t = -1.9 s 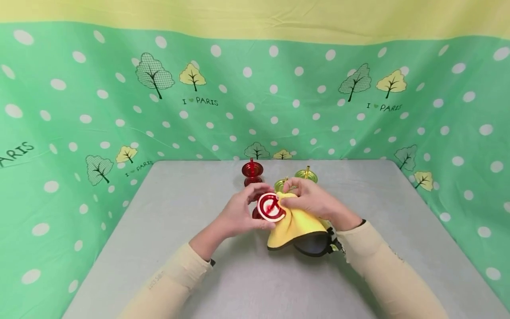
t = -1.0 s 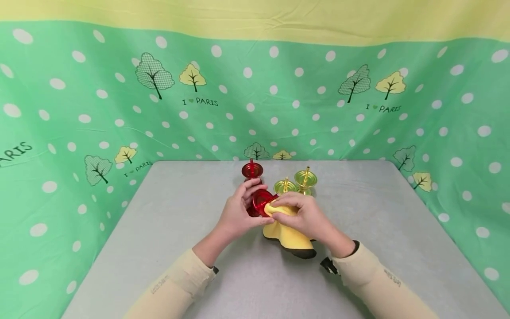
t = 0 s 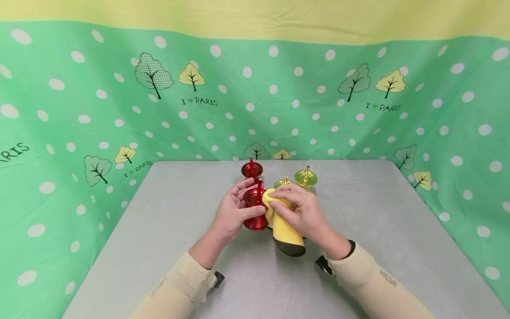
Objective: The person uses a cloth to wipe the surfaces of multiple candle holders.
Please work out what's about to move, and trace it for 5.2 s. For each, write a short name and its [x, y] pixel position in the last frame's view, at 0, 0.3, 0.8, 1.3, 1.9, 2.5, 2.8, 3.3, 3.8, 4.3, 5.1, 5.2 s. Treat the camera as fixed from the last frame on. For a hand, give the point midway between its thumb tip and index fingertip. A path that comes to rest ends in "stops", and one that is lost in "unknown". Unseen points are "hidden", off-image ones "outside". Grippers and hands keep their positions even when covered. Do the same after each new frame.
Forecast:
red metallic candle holder: [256, 207] [255, 206] [258, 210] [256, 206] [256, 205] [253, 202] [252, 198] [253, 198] [253, 197] [251, 193] stops
yellow cloth with black edge: [284, 223] [280, 222] [280, 212] [276, 214] [278, 222] [273, 222] [276, 228] [277, 227] [278, 225] [273, 217] stops
left hand: [258, 194] [254, 192] [255, 195] [253, 186] [254, 186] [250, 188] [250, 186] [248, 184] [248, 182] stops
right hand: [268, 201] [267, 202] [264, 207] [259, 207] [263, 204] [263, 205] [261, 205] [262, 200] [262, 196] [259, 197] [264, 192] [261, 193]

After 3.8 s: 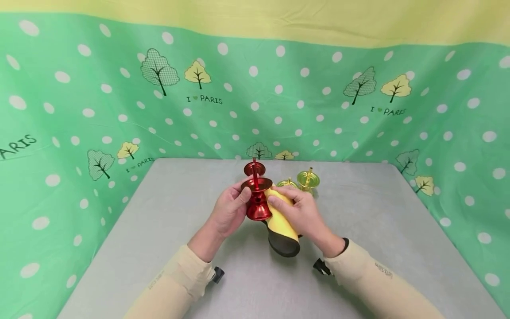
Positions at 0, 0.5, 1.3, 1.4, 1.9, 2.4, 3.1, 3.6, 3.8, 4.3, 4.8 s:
left hand: [253, 181] [250, 177] [251, 180] [250, 179] [253, 185] [260, 193] [254, 186] stops

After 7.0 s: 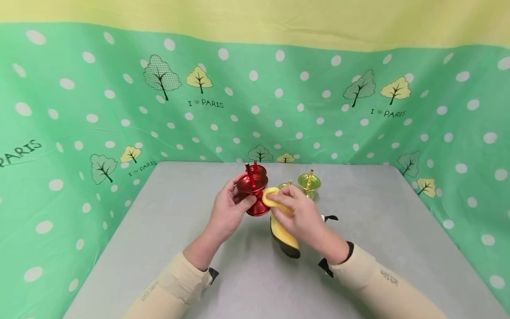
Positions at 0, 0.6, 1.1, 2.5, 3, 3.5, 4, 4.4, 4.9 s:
red metallic candle holder: [254, 193] [253, 193] [251, 195] [257, 199] [252, 198] [258, 208] [246, 199] [246, 201] [252, 197]
yellow cloth with black edge: [283, 225] [278, 233] [275, 238] [286, 230] [281, 232] [282, 235] [274, 233] [268, 246] [276, 227]
left hand: [249, 184] [250, 187] [246, 190] [251, 191] [250, 190] [258, 198] [245, 192] [245, 193] [250, 192]
right hand: [267, 205] [264, 213] [258, 219] [270, 209] [266, 213] [266, 209] [259, 212] [253, 222] [264, 205]

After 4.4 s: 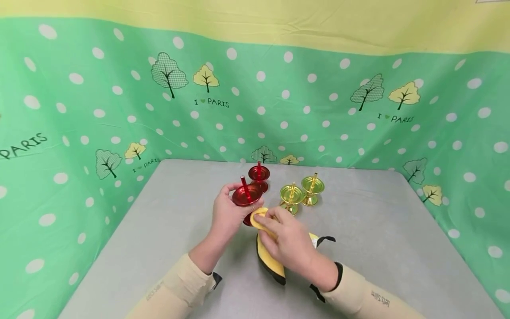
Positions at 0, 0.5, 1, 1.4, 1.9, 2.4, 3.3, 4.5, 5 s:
red metallic candle holder: [249, 202] [256, 198] [255, 197] [255, 199] [255, 199] [252, 198] [255, 203] [237, 198] [240, 195]
yellow cloth with black edge: [271, 248] [279, 229] [280, 234] [277, 236] [275, 239] [274, 243] [282, 240] [285, 248] [293, 246]
left hand: [249, 194] [254, 193] [252, 192] [254, 194] [255, 192] [249, 195] [253, 199] [236, 193] [238, 192]
right hand: [256, 223] [267, 207] [265, 210] [266, 211] [263, 215] [260, 218] [267, 217] [270, 225] [281, 221]

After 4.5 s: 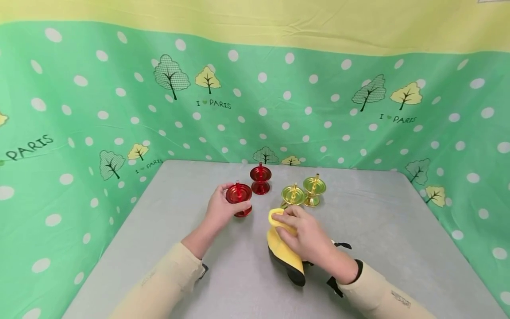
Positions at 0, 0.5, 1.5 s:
yellow cloth with black edge: [286, 248] [294, 247] [361, 215]
left hand: [238, 194] [240, 192] [208, 186]
right hand: [272, 225] [283, 222] [350, 193]

